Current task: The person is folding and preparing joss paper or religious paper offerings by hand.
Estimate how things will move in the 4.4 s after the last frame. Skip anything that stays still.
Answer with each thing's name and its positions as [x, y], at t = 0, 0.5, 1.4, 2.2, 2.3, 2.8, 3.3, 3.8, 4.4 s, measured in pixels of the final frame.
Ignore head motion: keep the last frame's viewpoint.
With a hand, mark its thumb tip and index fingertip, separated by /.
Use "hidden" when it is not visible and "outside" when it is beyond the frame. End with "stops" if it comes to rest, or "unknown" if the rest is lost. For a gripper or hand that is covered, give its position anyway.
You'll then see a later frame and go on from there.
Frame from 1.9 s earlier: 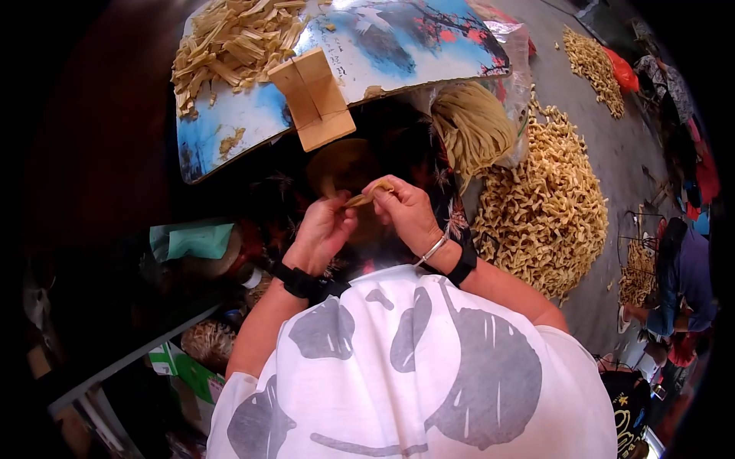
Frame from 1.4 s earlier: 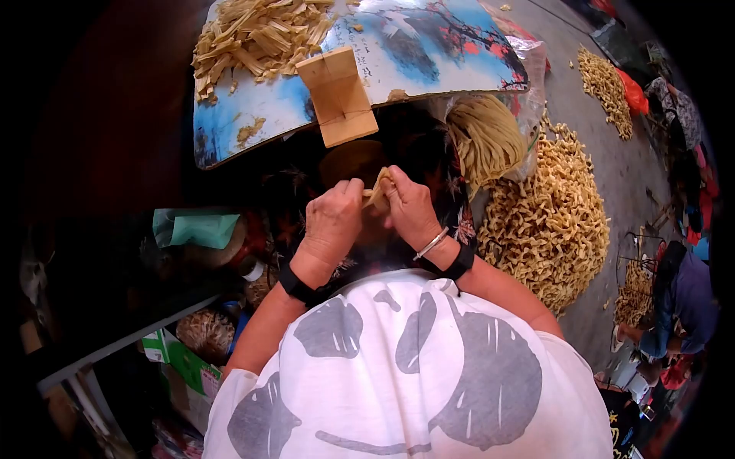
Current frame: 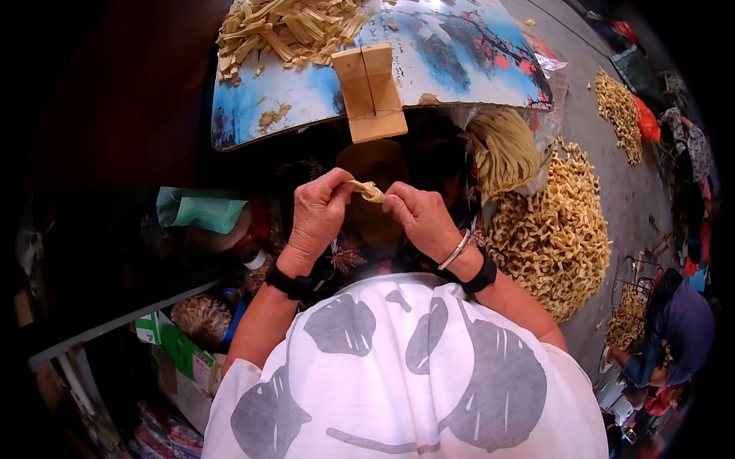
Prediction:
pale yellow pliable strip: [369, 190] [373, 177] [382, 193] [382, 104] [379, 109] [372, 132] [386, 102] [376, 63] [339, 72]
left hand: [350, 184]/[353, 184] [376, 197]/[376, 185] [363, 203]/[367, 210] [363, 109]/[365, 103] [375, 110]/[374, 104] [368, 119]/[367, 113] [377, 116]/[382, 102] [356, 71]/[356, 76] [335, 75]/[336, 83]
right hand: [387, 199]/[390, 204] [378, 177]/[381, 175] [381, 191]/[386, 192] [387, 102]/[390, 108] [373, 121]/[378, 119] [376, 133]/[372, 145] [405, 71]/[386, 80] [393, 56]/[404, 57] [387, 70]/[393, 70]

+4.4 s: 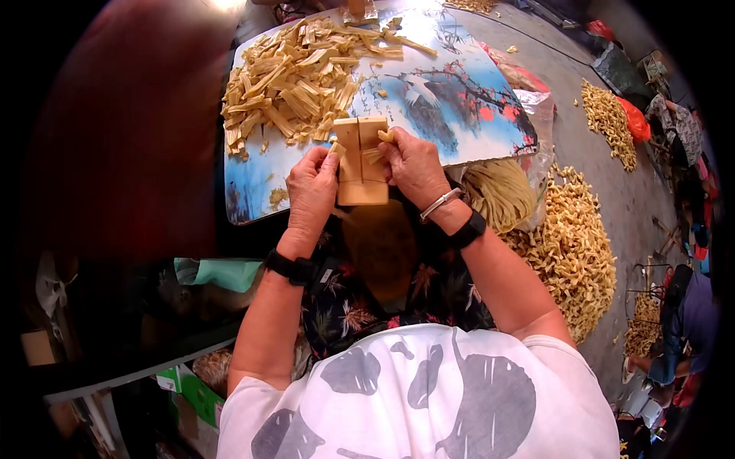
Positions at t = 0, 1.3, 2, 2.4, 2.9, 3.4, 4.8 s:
pale yellow pliable strip: [336, 150] [382, 270] [379, 266] [376, 262] [363, 256] [382, 256] [381, 201]
left hand: [334, 154]/[335, 161] [379, 268]/[383, 257] [369, 271]/[378, 253] [371, 267]/[370, 260] [367, 264]/[370, 253] [374, 269]/[372, 262] [379, 231]/[377, 210]
right hand: [380, 145]/[385, 143] [386, 277]/[392, 274] [382, 264]/[383, 265] [382, 251]/[374, 257] [379, 270]/[380, 272] [381, 248]/[378, 248] [381, 203]/[373, 205]

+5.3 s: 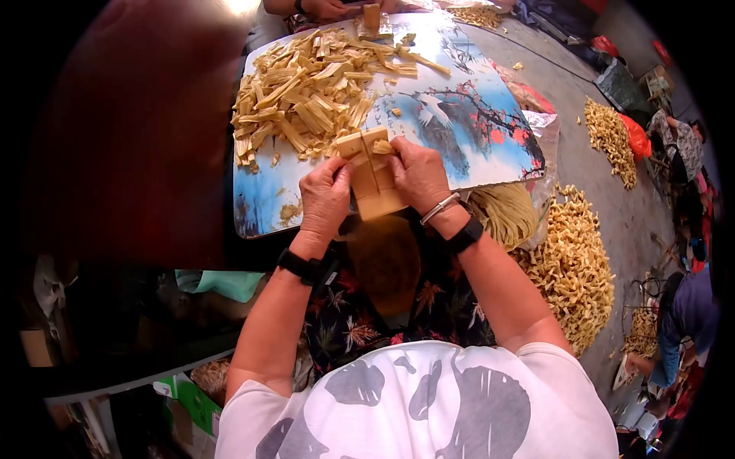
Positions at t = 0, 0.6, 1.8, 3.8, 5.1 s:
pale yellow pliable strip: [340, 158] [346, 216] [391, 298] [407, 272] [398, 277]
left hand: [350, 164]/[347, 166] [344, 222]/[355, 216] [374, 292]/[382, 286] [423, 297]/[432, 283] [392, 290]/[391, 291]
right hand: [386, 154]/[393, 148] [394, 242]/[392, 234] [399, 290]/[395, 287] [412, 283]/[411, 284] [400, 272]/[396, 276]

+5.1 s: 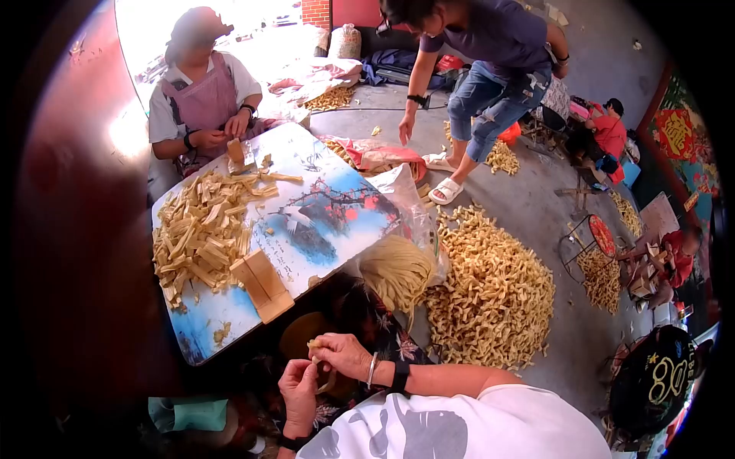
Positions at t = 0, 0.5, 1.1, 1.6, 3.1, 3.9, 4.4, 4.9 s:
pale yellow pliable strip: [314, 353] [316, 353] [272, 301] [246, 282] [328, 358] [306, 363] [297, 352] [299, 347]
left hand: [314, 364]/[314, 366] [311, 360]/[314, 361] [260, 312]/[259, 314] [243, 282]/[243, 283] [321, 358]/[324, 353] [296, 356]/[296, 353] [282, 352]/[285, 353] [311, 359]/[304, 350]
right hand: [313, 349]/[313, 354] [317, 346]/[315, 344] [280, 288]/[282, 290] [272, 267]/[272, 265] [326, 340]/[323, 350] [307, 352]/[300, 360] [309, 346]/[312, 349] [305, 346]/[302, 339]

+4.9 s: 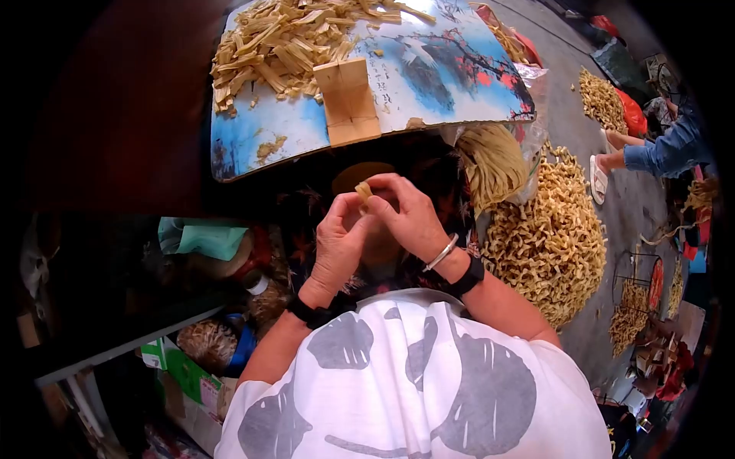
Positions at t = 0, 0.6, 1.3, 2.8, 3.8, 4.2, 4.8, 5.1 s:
pale yellow pliable strip: [364, 195] [371, 220] [376, 198] [318, 115] [369, 223] [386, 226] [372, 220] [369, 216]
left hand: [372, 216]/[368, 201] [355, 222]/[360, 220] [362, 215]/[363, 215] [315, 119]/[323, 125] [372, 212]/[372, 203] [372, 228]/[380, 218] [365, 221]/[376, 207] [362, 210]/[362, 212]
right hand: [374, 197]/[373, 187] [375, 209]/[377, 204] [375, 188]/[376, 194] [384, 123]/[380, 132] [370, 243]/[372, 234] [390, 212]/[392, 208] [373, 213]/[371, 208] [373, 207]/[367, 214]

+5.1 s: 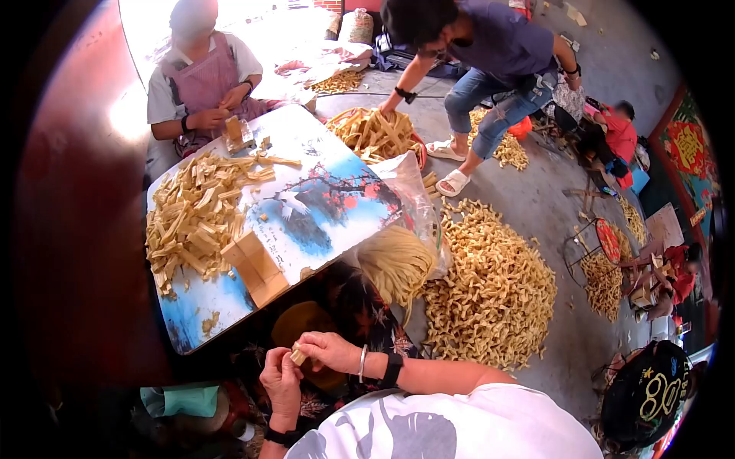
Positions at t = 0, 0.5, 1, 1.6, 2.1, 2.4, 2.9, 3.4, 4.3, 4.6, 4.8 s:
pale yellow pliable strip: [299, 356] [290, 343] [287, 336] [296, 355] [253, 278] [249, 258] [230, 262] [237, 283] [270, 366] [273, 370] [276, 371]
short knotted yellow piece: hidden hidden hidden hidden hidden hidden [258, 247] [281, 265] [297, 341] [294, 344] [303, 347]
left hand: [291, 353]/[292, 354] [276, 347]/[277, 342] [300, 354]/[301, 347] [287, 361]/[293, 362] [244, 286]/[245, 289] [239, 263]/[241, 265] [234, 264]/[237, 268] [242, 289]/[241, 287] [287, 355]/[288, 357] stops
right hand: [298, 348]/[298, 353] [302, 340]/[309, 343] [289, 339]/[287, 330] [294, 341]/[296, 336] [260, 266]/[264, 267] [257, 249]/[261, 248] [263, 249]/[266, 247] [284, 261]/[281, 268] [294, 355]/[297, 351] [296, 359]/[297, 355] [298, 362]/[301, 355]

